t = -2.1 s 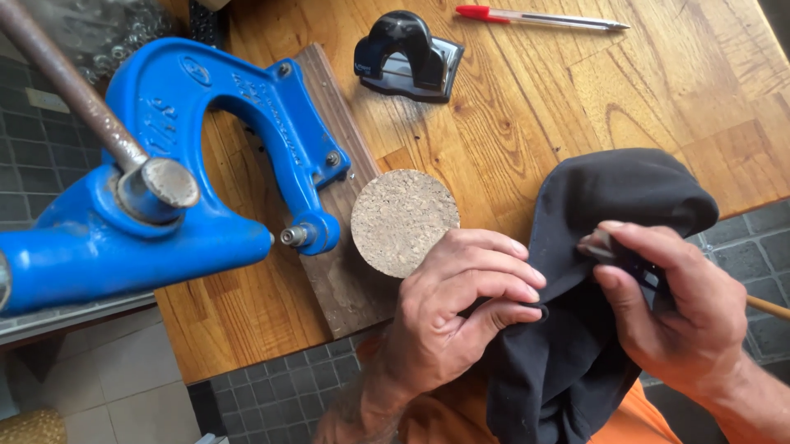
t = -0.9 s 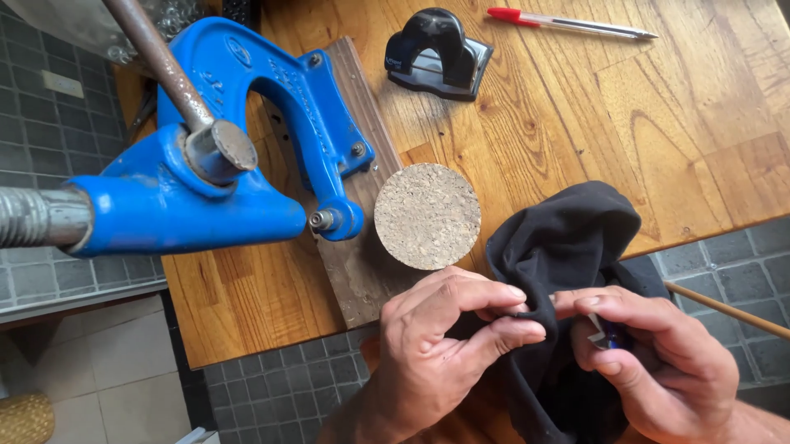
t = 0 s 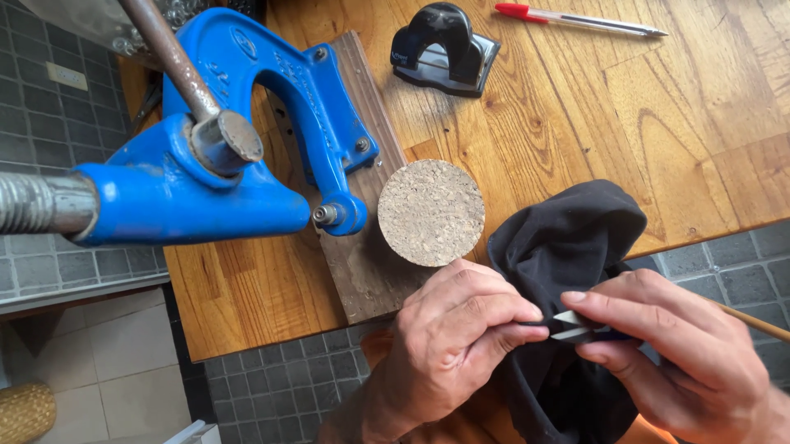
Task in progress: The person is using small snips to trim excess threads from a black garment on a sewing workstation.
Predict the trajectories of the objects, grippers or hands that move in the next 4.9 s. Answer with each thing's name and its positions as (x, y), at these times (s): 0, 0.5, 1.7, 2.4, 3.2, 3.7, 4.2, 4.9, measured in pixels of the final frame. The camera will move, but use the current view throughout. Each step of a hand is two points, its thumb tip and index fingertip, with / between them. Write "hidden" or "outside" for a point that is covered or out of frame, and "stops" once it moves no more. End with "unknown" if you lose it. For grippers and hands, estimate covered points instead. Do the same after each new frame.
black garment: (562, 281) (557, 279) (564, 277) (561, 277) (563, 274) (563, 275) (579, 313) (602, 306)
small thread snips: (586, 328) (572, 326) (563, 318) (568, 317) (572, 315) (575, 312) (636, 237) (748, 204)
left hand: (544, 329)/(538, 315) (536, 318)/(532, 311) (547, 315)/(534, 313) (552, 321)/(539, 309) (559, 318)/(544, 305) (556, 317)/(542, 304) (535, 336)/(512, 266) (526, 413)/(534, 337)
right hand: (588, 353)/(576, 294) (582, 338)/(570, 299) (581, 324)/(568, 297) (581, 327)/(572, 298) (583, 325)/(579, 299) (579, 321)/(576, 300) (615, 245)/(628, 213) outside/(754, 150)

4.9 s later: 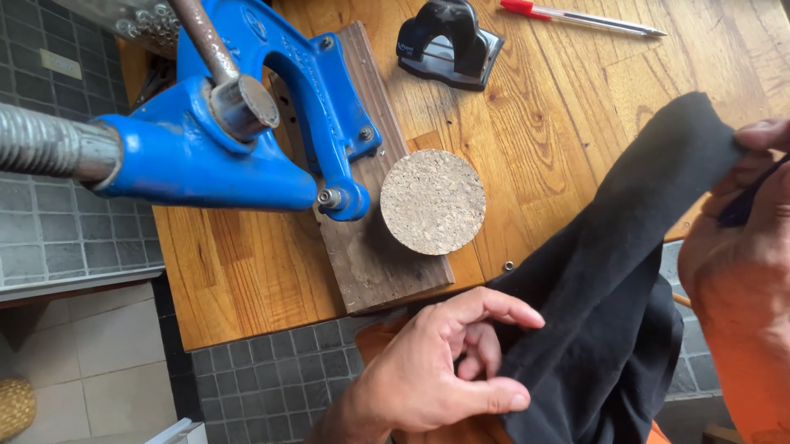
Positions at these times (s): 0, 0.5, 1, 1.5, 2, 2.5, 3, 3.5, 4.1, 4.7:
black garment: (605, 296) (595, 283) (568, 284) (572, 288) (582, 288) (586, 295) (591, 307) (585, 316) (574, 267) (580, 259)
small thread snips: (747, 200) (732, 173) (598, 297) (637, 279) (644, 288) (596, 264) (603, 274) (581, 283) (599, 307) (589, 297)
left hand: (529, 399)/(538, 326) (541, 313)/(544, 261) (527, 313)/(516, 247) (528, 342)/(513, 253) (528, 325)/(529, 279) (549, 338)/(547, 287) (560, 299)/(554, 279) (568, 300)/(556, 281) (557, 306)/(551, 289) (559, 300)/(552, 292)
right hand: outside/(753, 148) (725, 199)/(748, 174) (610, 298)/(596, 285) (663, 283)/(661, 265) (639, 290)/(637, 269) (604, 279)/(587, 235) (602, 291)/(589, 244) (588, 305)/(565, 252) (593, 332)/(589, 267) (592, 307)/(581, 272)

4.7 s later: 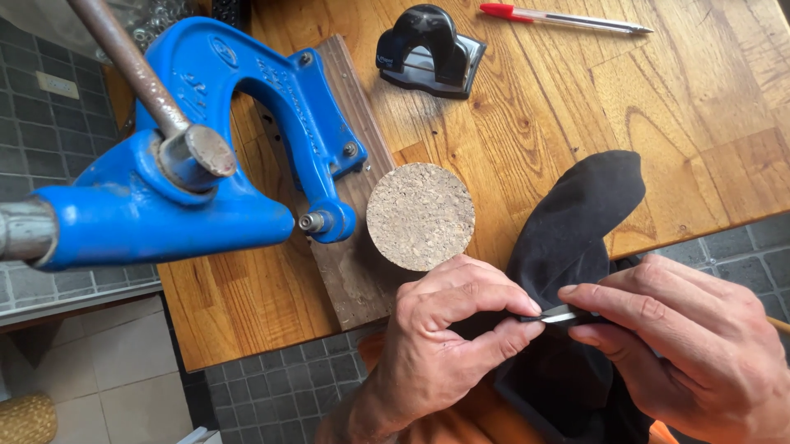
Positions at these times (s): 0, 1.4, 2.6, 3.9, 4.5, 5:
black garment: (562, 277) (570, 274) (561, 338) (564, 340) (557, 340) (558, 339)

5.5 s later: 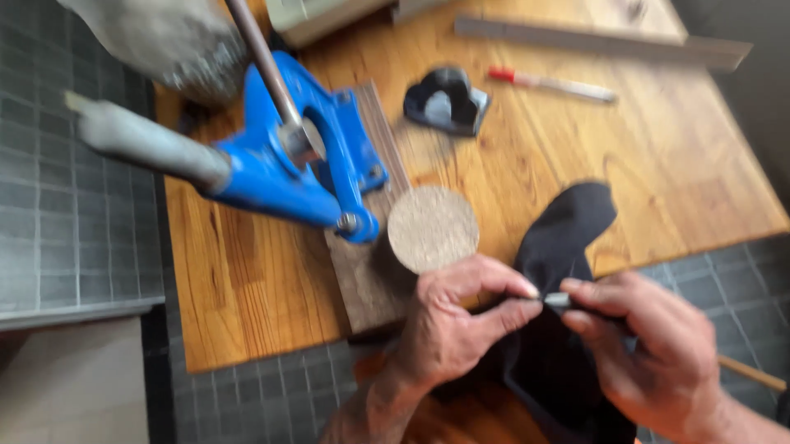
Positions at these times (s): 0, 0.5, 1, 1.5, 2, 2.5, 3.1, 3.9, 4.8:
black garment: (555, 333) (553, 329) (548, 322) (553, 334) (551, 332) (552, 333) (573, 321) (574, 303) (576, 296)
small thread snips: (568, 302) (567, 305) (565, 300) (565, 302) (565, 303) (566, 301) (575, 231) (624, 202) (616, 227)
left hand: (538, 302)/(531, 295) (542, 303)/(534, 294) (543, 299)/(536, 292) (541, 301)/(534, 292) (542, 300)/(537, 290) (542, 300)/(536, 290) (526, 316)/(520, 298) (535, 292)/(534, 258) (537, 304)/(534, 273)
right hand: (571, 319)/(573, 290) (568, 315)/(568, 289) (564, 312)/(564, 285) (560, 308)/(560, 289) (561, 319)/(561, 288) (562, 312)/(562, 286) (564, 247)/(569, 228) (619, 207)/(623, 184) (602, 236)/(613, 202)

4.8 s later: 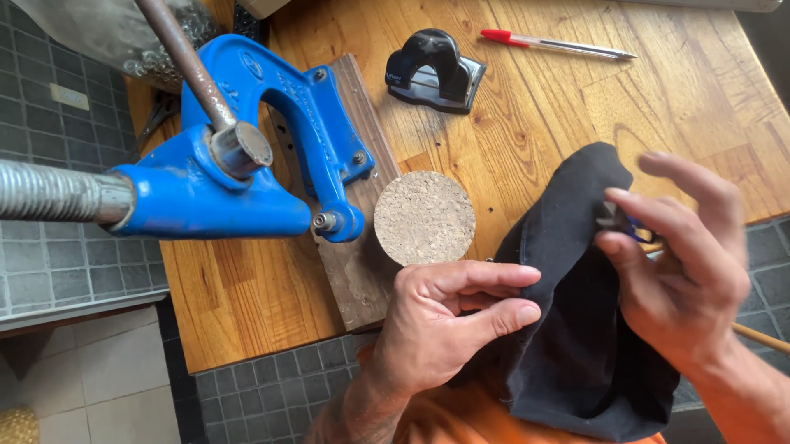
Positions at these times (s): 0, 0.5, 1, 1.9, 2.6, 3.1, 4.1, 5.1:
black garment: (578, 302) (569, 254) (570, 256) (567, 252) (576, 256) (546, 272) (558, 303) (556, 263)
small thread snips: (623, 222) (576, 307) (576, 304) (572, 300) (608, 294) (672, 323) (463, 395) (605, 309)
left hand: (535, 312)/(531, 277) (544, 316)/(537, 287) (548, 315)/(541, 286) (545, 308)/(541, 281) (557, 294)/(558, 283) (481, 283)/(477, 272) (565, 268)/(569, 243) (568, 312)/(564, 281)
right hand: (607, 232)/(620, 193) (584, 312)/(581, 281) (596, 311)/(590, 284) (591, 303)/(585, 284) (603, 311)/(615, 268) (631, 336)/(648, 272) (461, 413)/(439, 388) (596, 321)/(602, 281)

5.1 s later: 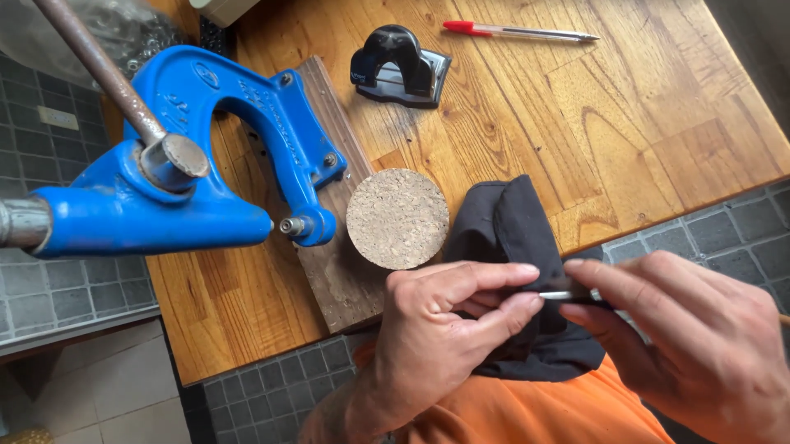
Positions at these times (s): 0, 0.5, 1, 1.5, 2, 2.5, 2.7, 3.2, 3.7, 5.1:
black garment: (525, 253) (523, 286) (514, 256) (515, 255) (514, 254) (513, 254) (514, 254) (513, 254) (515, 251) (521, 279)
small thread snips: (575, 296) (573, 258) (559, 301) (558, 297) (559, 296) (554, 295) (553, 294) (552, 293) (559, 294) (564, 292)
left hand: (539, 301)/(533, 271) (523, 309)/(529, 273) (531, 311)/(533, 274) (528, 307)/(531, 269) (532, 305)/(534, 269) (530, 299)/(530, 268) (527, 296)/(531, 269) (526, 295)/(536, 269) (528, 296)/(532, 266) (535, 307)/(536, 263)
right hand: (568, 309)/(571, 268) (550, 271)/(547, 232) (566, 314)/(559, 275) (564, 311)/(558, 276) (567, 310)/(560, 277) (563, 306)/(559, 276) (562, 309)/(560, 277) (559, 309)/(562, 272) (570, 303)/(573, 276) (574, 304)/(579, 266)

